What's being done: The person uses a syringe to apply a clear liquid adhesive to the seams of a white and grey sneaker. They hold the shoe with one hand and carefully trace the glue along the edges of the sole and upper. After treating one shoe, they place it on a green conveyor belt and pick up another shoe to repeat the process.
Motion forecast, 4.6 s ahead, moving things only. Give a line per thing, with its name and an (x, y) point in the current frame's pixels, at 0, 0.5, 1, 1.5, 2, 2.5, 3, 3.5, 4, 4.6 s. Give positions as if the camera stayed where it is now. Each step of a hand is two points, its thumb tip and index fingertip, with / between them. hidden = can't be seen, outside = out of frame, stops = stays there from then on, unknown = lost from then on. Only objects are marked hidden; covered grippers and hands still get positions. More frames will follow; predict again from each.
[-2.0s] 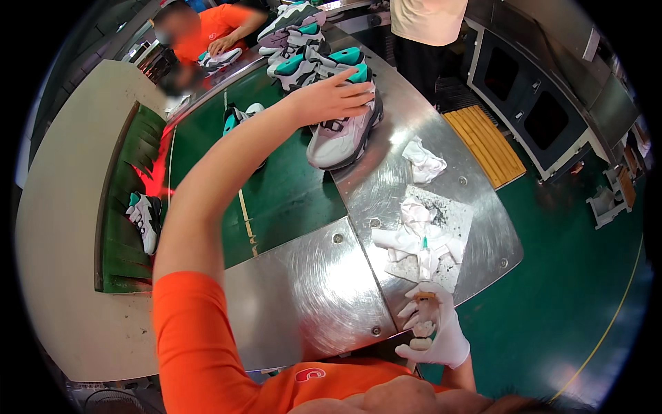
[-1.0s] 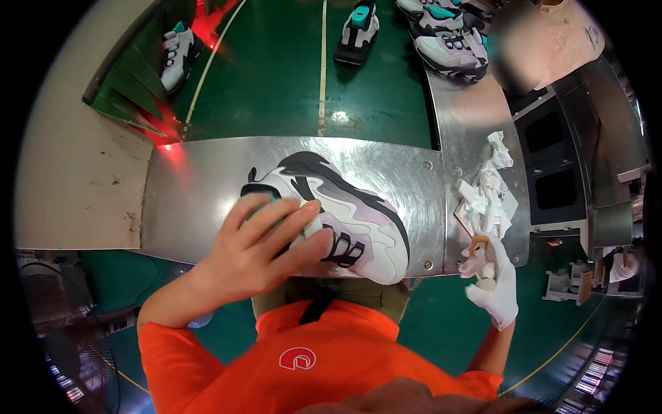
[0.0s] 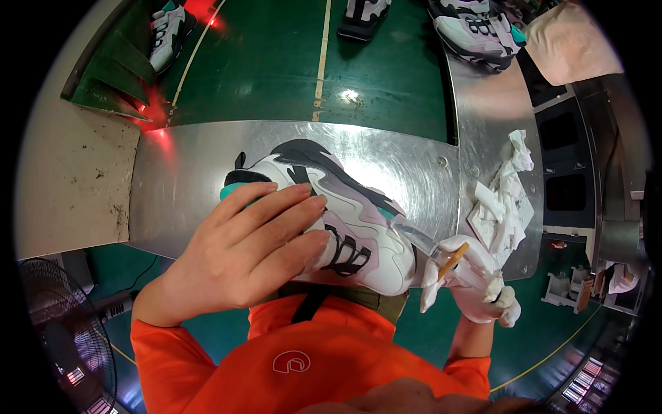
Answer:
glue syringe with green tip: (432, 247) (440, 248) (448, 266) (450, 279) (444, 288) (437, 298) (443, 306) (421, 305) (392, 288) (429, 278)
white and grey sneaker: (326, 217) (330, 218) (331, 223) (326, 239) (322, 250) (323, 250) (325, 248) (345, 236) (380, 222) (281, 206)
left hand: (302, 258)/(312, 235) (295, 261)/(310, 229) (292, 264)/(306, 229) (290, 285)/(294, 258) (289, 299)/(293, 283) (290, 296)/(293, 283) (294, 296)/(294, 283) (300, 275)/(310, 236) (359, 258)/(395, 189) (349, 193)/(381, 150)
right hand: (504, 329)/(435, 243) (513, 320)/(444, 244) (513, 342)/(450, 260) (503, 347)/(453, 271) (488, 351)/(442, 281) (474, 358)/(432, 293) (465, 376)/(441, 299) (397, 388)/(419, 310) (367, 352)/(385, 301) (423, 384)/(425, 286)

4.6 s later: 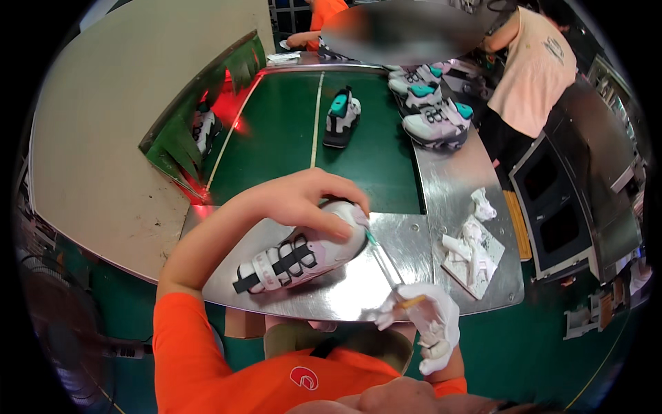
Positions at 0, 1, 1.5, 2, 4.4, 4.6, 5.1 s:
glue syringe with green tip: (398, 285) (300, 220) (400, 174) (423, 232) (434, 233) (378, 209) (362, 216)
white and grey sneaker: (305, 248) (245, 222) (320, 245) (302, 271) (290, 208) (303, 246) (301, 250)
left hand: (342, 237)/(360, 216) (233, 167)/(252, 157) (306, 259)/(319, 205) (274, 302)/(294, 290) (270, 234)/(285, 228) (277, 273)/(293, 265) (281, 280)/(297, 273)
right hand: (416, 375)/(397, 292) (329, 296)/(306, 214) (378, 209)/(403, 164) (400, 270)/(425, 218) (404, 262)/(438, 226) (352, 235)/(378, 201) (340, 245)/(360, 208)

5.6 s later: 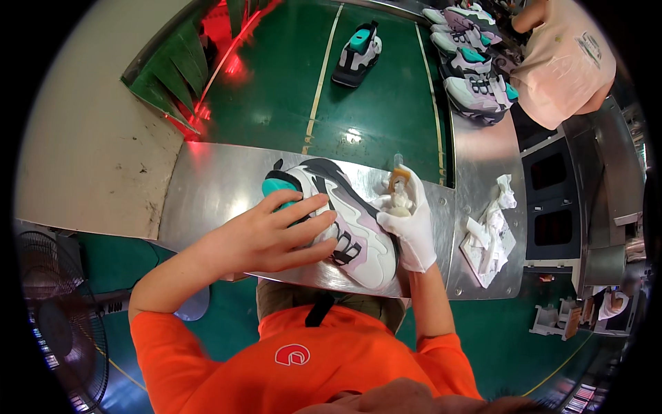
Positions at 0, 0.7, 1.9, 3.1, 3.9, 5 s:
glue syringe with green tip: (399, 180) (456, 264) hidden (451, 248) (472, 275) (495, 272)
white and grey sneaker: (336, 223) (291, 52) (241, 44) stops
white and grey sneaker: (357, 56) (357, 56) (357, 56) (389, 127) (352, 233) (358, 231)
left hand: (303, 247)/(327, 240) (260, 68)/(279, 62) (246, 36)/(225, 34) (357, 146)/(371, 116) (323, 269)/(336, 269) (334, 261)/(347, 254)
right hand: (379, 216)/(400, 169) (425, 274)/(460, 256) (470, 266)/(457, 269) (424, 260)/(461, 242) (457, 308)/(471, 265) (468, 304)/(495, 264)

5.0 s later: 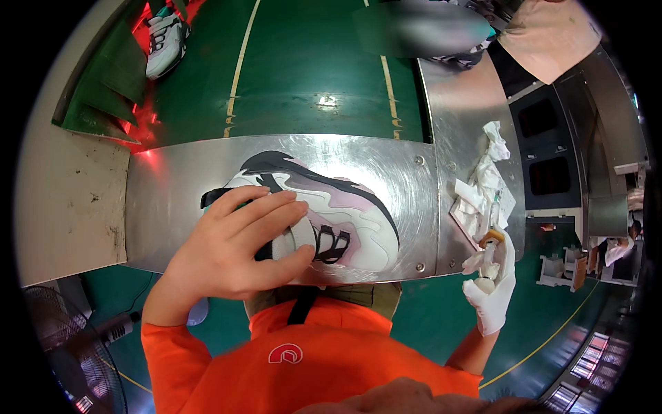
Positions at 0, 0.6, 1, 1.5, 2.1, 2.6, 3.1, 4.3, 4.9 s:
glue syringe with green tip: (493, 241) (481, 242) (485, 246) (484, 239) (478, 245) (465, 236) (455, 258) (403, 261) (411, 199)
white and grey sneaker: (310, 217) (312, 216) (315, 210) (293, 174) (301, 197) (254, 114) (280, 186) (313, 203) (310, 199)
left hand: (286, 259)/(297, 250) (280, 262)/(294, 255) (275, 252)/(279, 241) (252, 220)/(227, 199) (266, 235)/(261, 214) (210, 118)/(198, 94) (246, 169)/(238, 133) (274, 185)/(265, 147) (272, 177)/(265, 142)
right hand: (463, 284)/(492, 230) (449, 277)/(483, 231) (453, 278)/(485, 234) (450, 268)/(483, 229) (447, 272)/(480, 234) (423, 258)/(468, 230) (435, 295)/(453, 241) (403, 348)/(400, 259) (353, 255)/(409, 187)

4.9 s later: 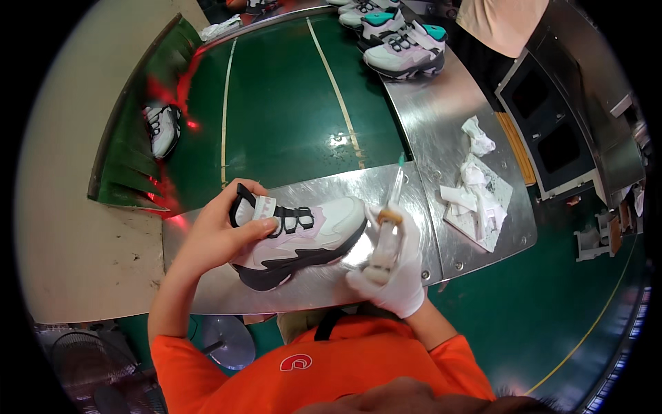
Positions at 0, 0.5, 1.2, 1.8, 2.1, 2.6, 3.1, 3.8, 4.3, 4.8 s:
glue syringe with green tip: (391, 217) (455, 224) (461, 241) (461, 245) (468, 249) (465, 240) (448, 241) (455, 230) (466, 227) (422, 241)
white and grey sneaker: (298, 236) (232, 183) (196, 127) (167, 129) stops
white and grey sneaker: (404, 55) (404, 55) (404, 55) (404, 55) (404, 55) (404, 55) (422, 88) (345, 152) (279, 256) (271, 250)
white and grey sneaker: (381, 28) (381, 28) (381, 28) (381, 28) (378, 23) (397, 55) (396, 66) stops
left hand: (270, 225)/(261, 199) (228, 174)/(217, 155) (189, 129)/(196, 111) (209, 113)/(202, 100) (365, 36)/(351, 27) (402, 64)/(383, 53) (421, 76)/(442, 81) (300, 168)/(326, 128) (265, 287)/(287, 276) (270, 284)/(278, 276)
right hand: (352, 276)/(387, 207) (417, 256)/(461, 215) (430, 258)/(467, 228) (425, 269)/(465, 239) (428, 268)/(471, 238) (427, 262)/(466, 230) (416, 272)/(448, 233) (426, 258)/(456, 216) (448, 265)/(467, 216) (449, 296)/(425, 228)

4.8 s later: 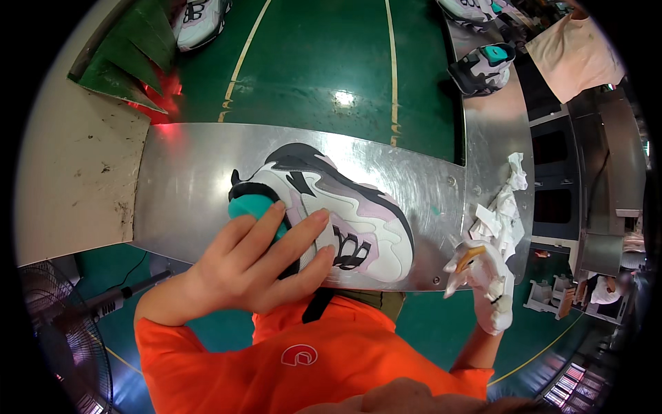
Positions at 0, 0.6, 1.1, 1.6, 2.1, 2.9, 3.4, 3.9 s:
glue syringe with green tip: (468, 255) (427, 234) (428, 234) (437, 239) (445, 252) (442, 271) (436, 279) (443, 287)
white and grey sneaker: (326, 214) (326, 213) (326, 212) (336, 215) (337, 224) (329, 246) stops
left hand: (300, 254)/(320, 249) (306, 253)/(324, 244) (305, 254)/(325, 246) (297, 240)/(320, 225) (290, 251)/(317, 229) (311, 295)/(310, 279) (305, 297)/(311, 288) (310, 296)/(318, 288)
right hand: (485, 317)/(466, 240) (504, 310)/(432, 230) (504, 299)/(437, 228) (508, 298)/(452, 230) (511, 315)/(447, 248) (491, 326)/(439, 266) (478, 333)/(429, 275) (483, 341)/(433, 279)

